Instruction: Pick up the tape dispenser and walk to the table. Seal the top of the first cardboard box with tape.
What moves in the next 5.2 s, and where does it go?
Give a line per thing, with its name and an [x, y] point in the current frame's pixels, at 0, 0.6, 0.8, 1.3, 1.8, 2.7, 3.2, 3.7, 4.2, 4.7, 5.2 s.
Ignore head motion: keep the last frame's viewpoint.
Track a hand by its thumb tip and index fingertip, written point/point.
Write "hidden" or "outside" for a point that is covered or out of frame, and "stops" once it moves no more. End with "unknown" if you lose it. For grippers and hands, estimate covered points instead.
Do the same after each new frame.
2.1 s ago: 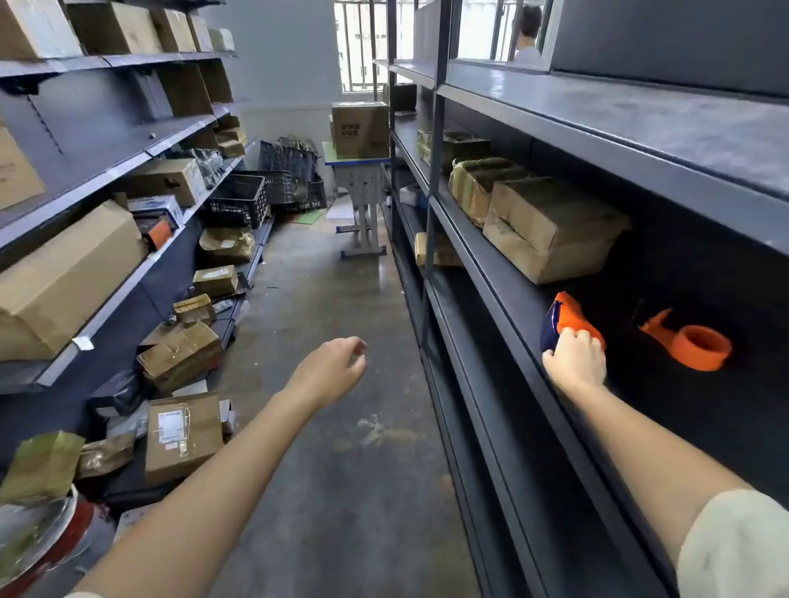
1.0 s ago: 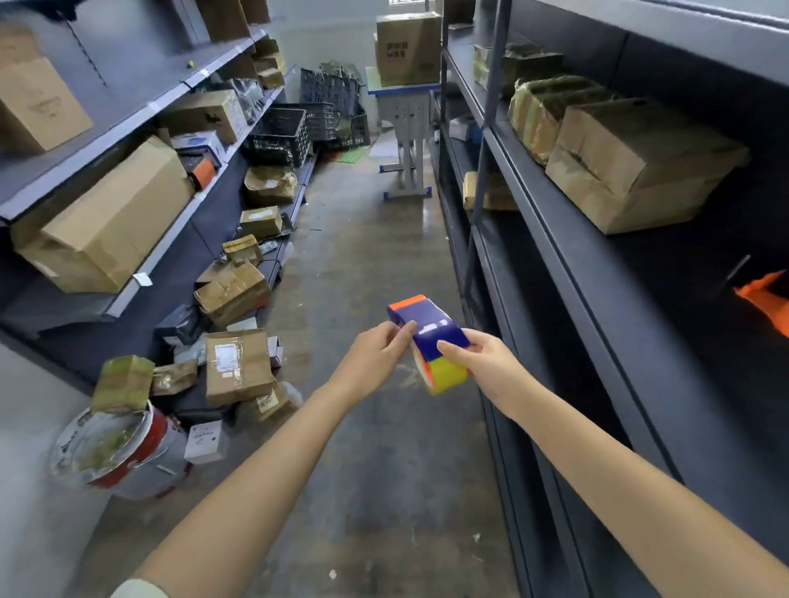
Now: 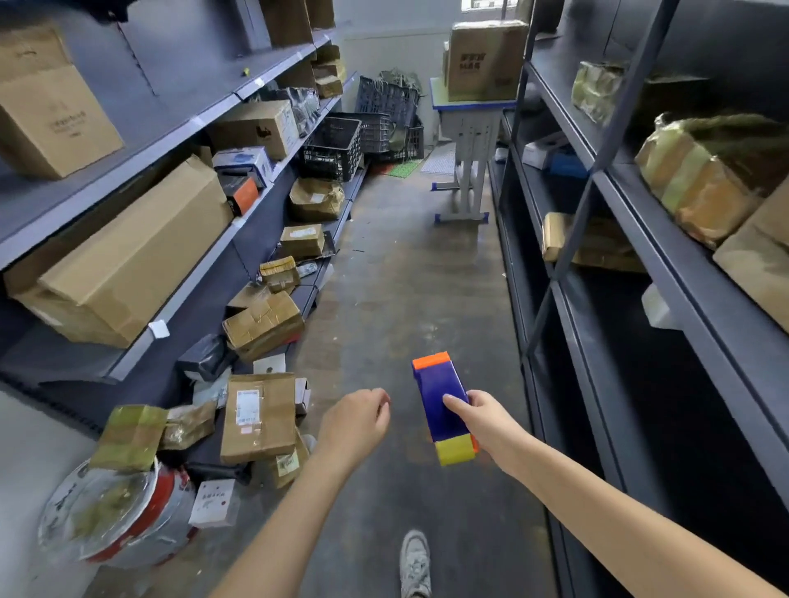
orange and blue tape dispenser: [444, 407] [428, 182] [424, 139] [402, 93] [402, 54] [422, 20] [448, 12] [457, 20] stops
smaller taped cardboard box with printed text: hidden [446, 59] [446, 59] [446, 59] [446, 59] [446, 59] [446, 59] [446, 59] [462, 44] stops
left hand: [384, 398]/[387, 397] [396, 217]/[397, 224] [393, 176]/[394, 183] [378, 122]/[380, 128] [383, 74]/[385, 80] [412, 39]/[412, 44] [444, 29]/[446, 32] [453, 43]/[458, 43] [453, 45]/[461, 43] [450, 45]/[457, 42] [443, 47]/[453, 44]
right hand: [444, 396]/[447, 409] [434, 204]/[440, 208] [427, 161]/[431, 164] [405, 110]/[407, 114] [408, 70]/[406, 75] [430, 34]/[427, 34] [456, 23]/[454, 27] [458, 38]/[460, 40] [445, 44]/[463, 36] [449, 53]/[462, 35] [453, 43]/[466, 38]

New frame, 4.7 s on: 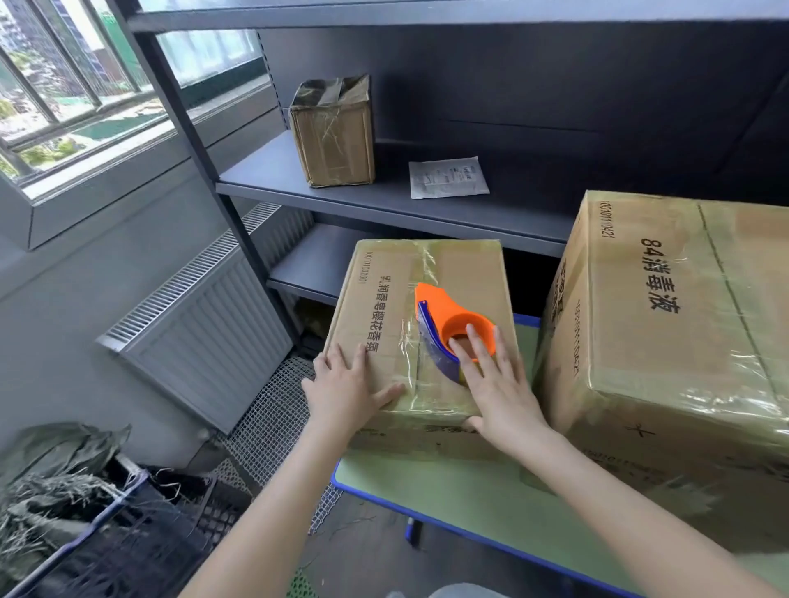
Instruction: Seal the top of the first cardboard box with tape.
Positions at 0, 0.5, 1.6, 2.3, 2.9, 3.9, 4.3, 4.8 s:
orange and blue tape dispenser: [451, 330] [451, 330] [451, 330] [451, 330] [451, 330] [425, 298] [389, 288] [381, 288]
smaller taped cardboard box with printed text: [422, 345] [410, 362] [408, 368] [455, 378] stops
left hand: [403, 382]/[359, 339] [351, 403]/[374, 361] [370, 430]/[381, 364] [433, 451]/[435, 380] [439, 379]/[425, 351] [394, 306]/[416, 293] [381, 294]/[388, 296] [360, 295]/[363, 297]
right hand: [464, 415]/[457, 333] [448, 383]/[487, 334] [474, 464]/[480, 366] [552, 477]/[549, 386] [511, 384]/[527, 367] [430, 312]/[454, 293] [396, 292]/[422, 273] [393, 315]/[406, 267]

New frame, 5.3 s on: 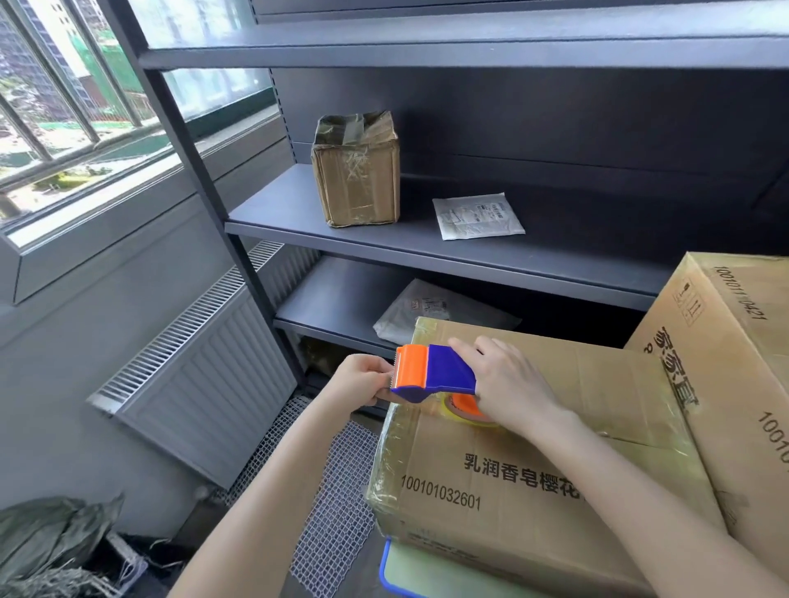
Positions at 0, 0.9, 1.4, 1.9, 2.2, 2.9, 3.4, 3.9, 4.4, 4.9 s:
orange and blue tape dispenser: [445, 377] [484, 380] [476, 394] [470, 396] [468, 396] [470, 396] [466, 397] [425, 390] [420, 390] [444, 389]
smaller taped cardboard box with printed text: [536, 450] [536, 450] [536, 450] [536, 450] [536, 450] [536, 450] [536, 450] [490, 442] [478, 442] [495, 442]
left hand: [390, 374]/[396, 382] [358, 351]/[356, 357] [364, 360]/[364, 371] [372, 375]/[374, 386] [391, 394]/[396, 399] [379, 397]/[397, 398] [412, 380]/[397, 406] [375, 370]/[357, 398] [367, 373]/[349, 401] [378, 372]/[362, 396]
right hand: [445, 393]/[446, 328] [504, 358]/[455, 322] [486, 380]/[458, 336] [477, 380]/[455, 337] [471, 383]/[454, 338] [475, 384]/[457, 336] [470, 388]/[453, 338] [433, 375]/[414, 331] [424, 365]/[400, 333] [444, 368]/[417, 335]

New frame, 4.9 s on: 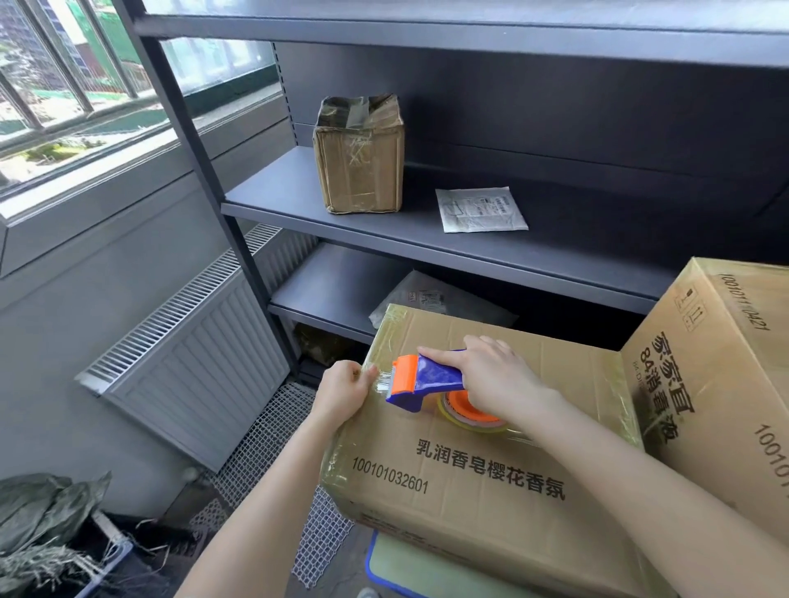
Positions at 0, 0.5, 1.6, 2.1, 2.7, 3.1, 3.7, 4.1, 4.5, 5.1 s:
orange and blue tape dispenser: [439, 385] [488, 391] [457, 391] [438, 383] [553, 409] [596, 430] [612, 449] [610, 453] [573, 435] [578, 433]
smaller taped cardboard box with printed text: [487, 440] [457, 427] [445, 426] [435, 426] [448, 433] [453, 440] [457, 435] [455, 435] [428, 419] [430, 413]
left hand: [372, 364]/[355, 388] [343, 354]/[330, 378] [420, 399]/[413, 355] [420, 410]/[403, 352] [440, 423]/[422, 357] [447, 431]/[427, 359] [536, 473]/[505, 386] [525, 470]/[505, 388] [483, 450]/[479, 373] [493, 457]/[480, 368]
right hand: [440, 364]/[414, 328] [498, 371]/[465, 333] [465, 374]/[442, 330] [444, 352]/[420, 321] [563, 385]/[523, 343] [616, 402]/[563, 362] [624, 434]/[592, 377] [624, 450]/[596, 385] [604, 426]/[566, 368] [600, 424]/[567, 366]

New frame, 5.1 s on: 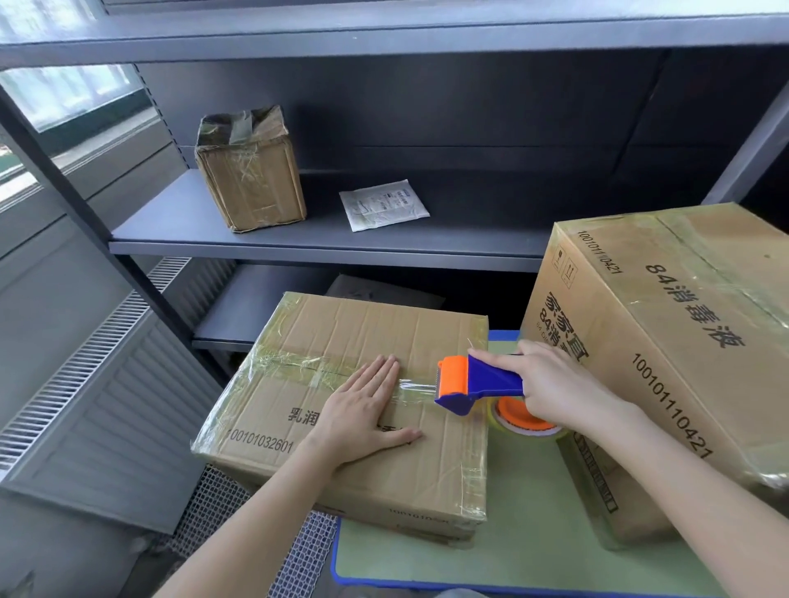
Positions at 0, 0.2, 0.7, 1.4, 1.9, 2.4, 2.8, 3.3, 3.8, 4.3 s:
orange and blue tape dispenser: [489, 387] [530, 381] [554, 400] [534, 410] [515, 410] [556, 419] [536, 429] [501, 433] [521, 416] [528, 368]
smaller taped cardboard box with printed text: [357, 404] [359, 406] [363, 409] [353, 399] [336, 389] [339, 389] [341, 388] stops
left hand: [421, 430]/[399, 351] [422, 428]/[400, 351] [422, 427]/[402, 354] [473, 439]/[449, 364] [444, 434]/[427, 361] [443, 436]/[427, 363] [450, 436]/[455, 375] [447, 430]/[455, 375] [460, 399]/[441, 346] [448, 397]/[437, 343]
right hand: [506, 375]/[469, 331] [556, 358]/[498, 327] [582, 373]/[527, 339] [569, 392]/[518, 352] [540, 394]/[496, 348] [588, 405]/[530, 357] [553, 410]/[508, 370] [521, 411]/[477, 380] [539, 409]/[521, 368] [524, 380]/[555, 326]

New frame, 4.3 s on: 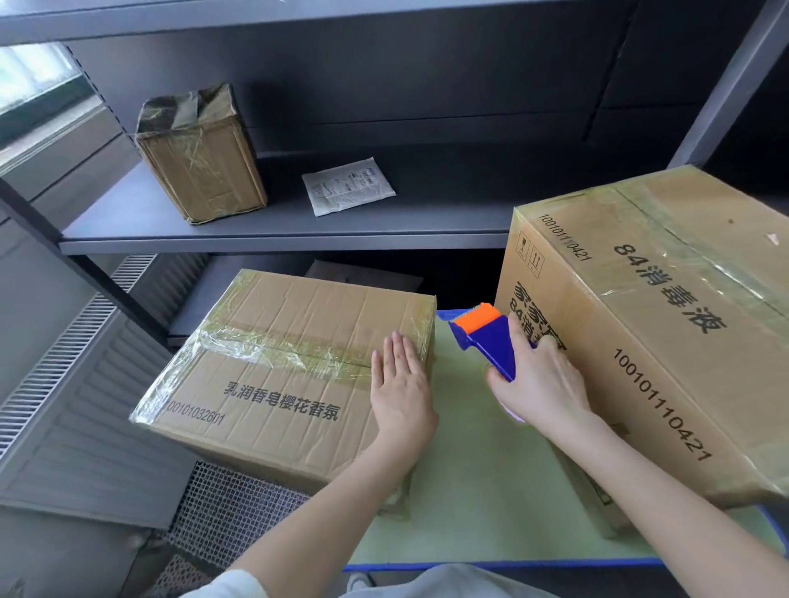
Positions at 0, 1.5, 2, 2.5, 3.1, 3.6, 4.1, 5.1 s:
orange and blue tape dispenser: [493, 348] [404, 326] [404, 326] [404, 326] [404, 326] [404, 326] [404, 326] [401, 291]
smaller taped cardboard box with printed text: [300, 376] [311, 388] [335, 384] [394, 410] [401, 408] [396, 403] [415, 401] [424, 399]
left hand: [413, 382]/[398, 328] [244, 352]/[226, 326] [244, 378]/[220, 354] [282, 475]/[271, 429] [261, 496]/[291, 430] [386, 554]/[358, 472] [400, 382]/[374, 356] [409, 306]/[374, 278]
right hand: [485, 362]/[516, 304] [300, 437]/[305, 379] [325, 471]/[311, 402] [384, 495]/[385, 422] [308, 586]/[319, 469] [468, 509]/[399, 451] [448, 480]/[427, 441] [448, 415]/[436, 377]

